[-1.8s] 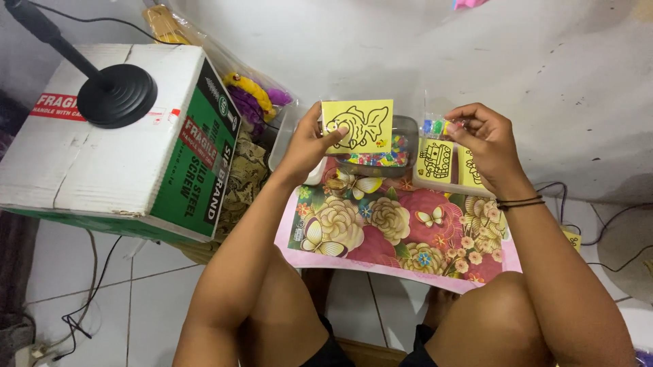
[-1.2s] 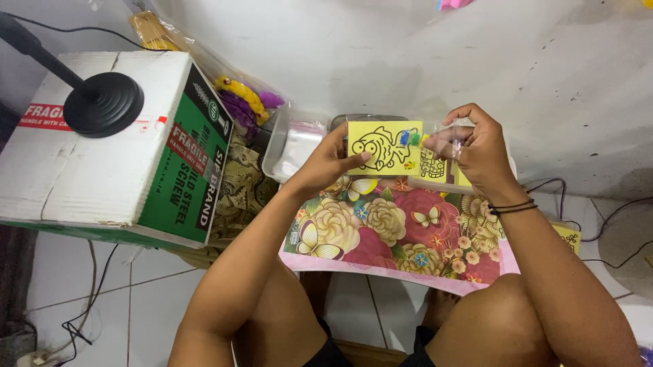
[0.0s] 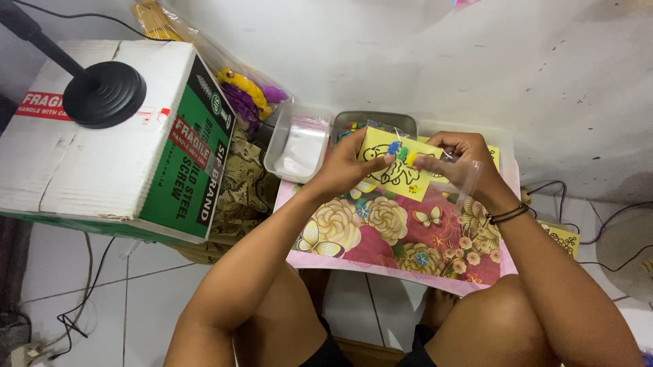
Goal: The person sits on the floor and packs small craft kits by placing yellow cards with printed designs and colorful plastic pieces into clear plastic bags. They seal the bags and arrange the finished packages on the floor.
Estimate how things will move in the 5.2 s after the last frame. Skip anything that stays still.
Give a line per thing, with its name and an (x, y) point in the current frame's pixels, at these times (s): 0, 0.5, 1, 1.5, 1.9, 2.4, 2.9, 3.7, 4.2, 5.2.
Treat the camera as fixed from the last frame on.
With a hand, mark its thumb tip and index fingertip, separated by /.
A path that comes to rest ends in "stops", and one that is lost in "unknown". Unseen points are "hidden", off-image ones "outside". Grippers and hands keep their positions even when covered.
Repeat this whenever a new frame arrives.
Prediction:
yellow fish card: (400, 164) (407, 163) (406, 166) (413, 163) (411, 163) (410, 163) (406, 160) (397, 152) (371, 130) (359, 131)
clear plastic bag: (420, 168) (430, 165) (429, 167) (435, 165) (433, 165) (431, 163) (429, 161) (420, 152) (391, 125) (379, 127)
strip of colorful pieces: (404, 154) (402, 147) (403, 156) (400, 148) (398, 146) (396, 146) (393, 142) (383, 136) (353, 115) (345, 116)
left hand: (393, 162)/(388, 145) (384, 151)/(388, 156) (380, 155)/(384, 159) (385, 159)/(387, 165) (386, 160)/(389, 164) (380, 160)/(384, 164) (379, 155)/(385, 159) (372, 149)/(377, 152) (345, 126)/(352, 134) (339, 127)/(343, 139)
right hand: (414, 161)/(422, 157) (420, 156)/(429, 155) (421, 155)/(426, 153) (421, 142)/(429, 152) (423, 152)/(425, 155) (415, 155)/(425, 156) (431, 152)/(441, 161) (419, 147)/(427, 156) (423, 114)/(409, 133) (352, 188)/(345, 182)

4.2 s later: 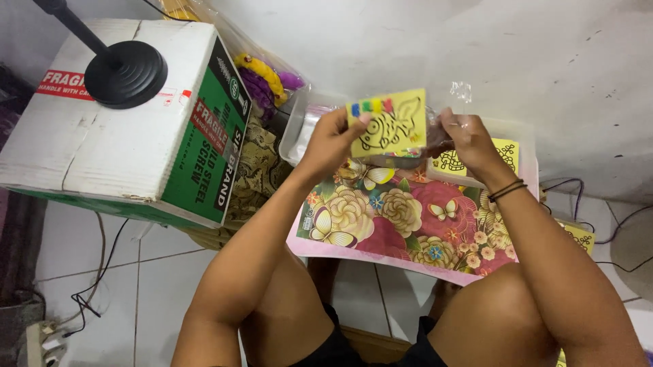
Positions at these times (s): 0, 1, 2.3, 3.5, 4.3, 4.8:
yellow fish card: (389, 123) (378, 124) (390, 129) (401, 137) (415, 147) (422, 147)
clear plastic bag: (410, 119) (399, 120) (409, 125) (425, 135) (440, 147) (444, 148)
strip of colorful pieces: (371, 107) (364, 107) (376, 113) (387, 120) (401, 129) (407, 131)
thin wooden stick: hidden hidden (415, 163) (468, 131) (455, 150) (448, 149)
left hand: (363, 117)/(369, 127) (358, 119)/(361, 131) (368, 122)/(370, 134) (379, 130)/(378, 142) (393, 138)/(395, 148) (413, 160)/(408, 145)
right hand: (443, 109)/(427, 128) (364, 182)/(356, 176) (434, 163)/(426, 157) (493, 134)/(491, 128) (455, 157)/(456, 146) (454, 154)/(455, 147)

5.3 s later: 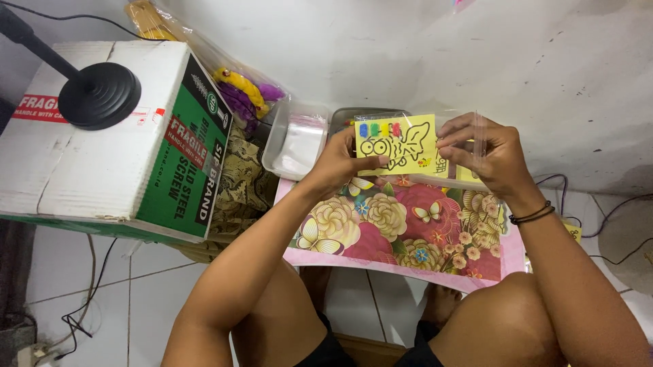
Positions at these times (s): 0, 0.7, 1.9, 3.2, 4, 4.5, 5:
yellow fish card: (396, 146) (396, 147) (396, 151) (379, 124) (428, 147) (411, 171) (407, 151)
clear plastic bag: (419, 144) (419, 146) (419, 151) (402, 114) (435, 129) (414, 155) (403, 135)
strip of colorful pieces: (380, 129) (381, 131) (382, 143) (361, 118) (410, 159) (397, 185) (398, 170)
left hand: (384, 160)/(380, 141) (387, 162)/(382, 142) (386, 163)/(383, 144) (375, 139)/(365, 125) (387, 169)/(375, 155) (381, 165)/(383, 161) (379, 155)/(376, 149)
right hand: (442, 151)/(444, 143) (440, 155)/(437, 143) (430, 172)/(419, 163) (463, 131)/(479, 100) (453, 137)/(455, 140) (435, 155)/(438, 163) (437, 156)/(431, 154)

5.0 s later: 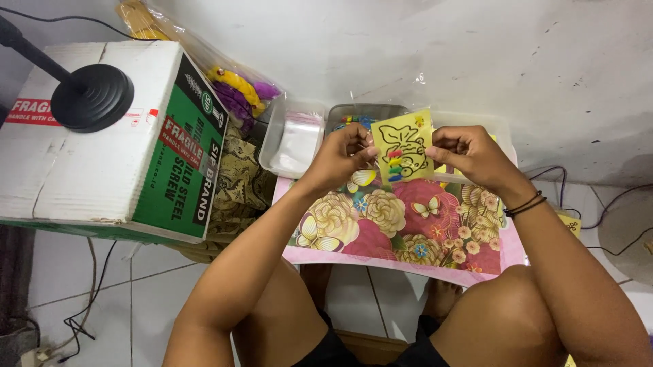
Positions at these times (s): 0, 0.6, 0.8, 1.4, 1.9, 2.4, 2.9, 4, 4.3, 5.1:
yellow fish card: (403, 147) (402, 142) (402, 142) (404, 146) (406, 163) (403, 159) (400, 157) (405, 160) (403, 160) (437, 142)
clear plastic bag: (399, 131) (398, 124) (396, 124) (400, 130) (405, 145) (403, 150) (400, 154) (405, 157) (403, 157) (435, 139)
strip of colorful pieces: (395, 166) (394, 161) (394, 163) (393, 163) (392, 177) (390, 172) hidden (393, 177) (391, 175) (427, 164)
left hand: (376, 151)/(373, 146) (378, 147)/(375, 137) (376, 160)/(372, 129) (376, 163)/(371, 129) (378, 144)/(380, 140) (372, 140)/(372, 126) (376, 146)/(376, 143) (374, 153)/(376, 146) (374, 151)/(378, 143) (374, 177)/(390, 149)
right hand: (434, 151)/(428, 149) (433, 149)/(426, 149) (430, 147)/(418, 143) (431, 146)/(426, 120) (433, 149)/(428, 114) (430, 149)/(422, 126) (426, 150)/(425, 138) (431, 136)/(430, 128) (431, 143)/(428, 113) (455, 132)/(452, 119)

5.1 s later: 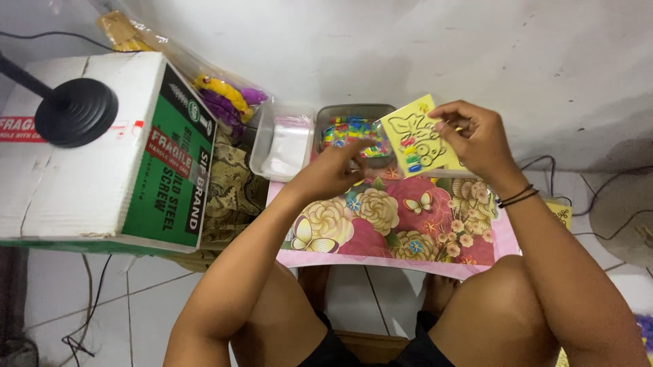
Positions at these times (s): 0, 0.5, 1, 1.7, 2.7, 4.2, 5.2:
yellow fish card: (420, 137) (562, 152) (553, 314) (524, 327) (497, 286) (501, 296) hidden
clear plastic bag: (418, 134) (561, 148) (554, 314) (525, 325) (497, 286) (501, 296) hidden
strip of colorful pieces: (412, 159) (547, 169) (539, 314) (511, 330) hidden (502, 309) hidden
left hand: (360, 176)/(374, 146) (361, 201)/(362, 189) (357, 209)/(350, 195) (336, 207)/(339, 196) (339, 210)/(338, 199) (342, 208)/(342, 195) (317, 202)/(307, 202)
right hand: (437, 126)/(433, 113) (598, 157)/(604, 142) (576, 333)/(587, 332) (542, 340)/(548, 333) (487, 308)/(488, 286) (500, 331)/(514, 322) (383, 141)/(373, 123)

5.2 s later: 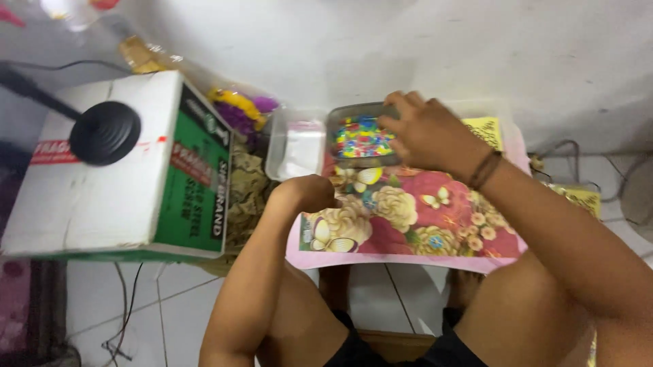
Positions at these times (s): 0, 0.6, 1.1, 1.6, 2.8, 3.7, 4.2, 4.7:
clear plastic bag: (304, 148) (296, 153) (295, 150) (287, 125) (413, 137) (419, 141) (415, 137) (426, 129)
left hand: (335, 204)/(325, 204) (320, 201)/(311, 202) (332, 201)/(317, 201) (334, 190)/(338, 185) (391, 145)/(385, 147) (403, 154)/(404, 158) (401, 157)/(394, 158) (399, 163)/(392, 158)
right hand: (397, 141)/(386, 124) (301, 162)/(303, 152) (305, 155)/(303, 154) (299, 117)/(304, 118) (452, 135)/(434, 131) (432, 134)/(439, 123) (426, 137)/(426, 133) (446, 121)/(457, 95)

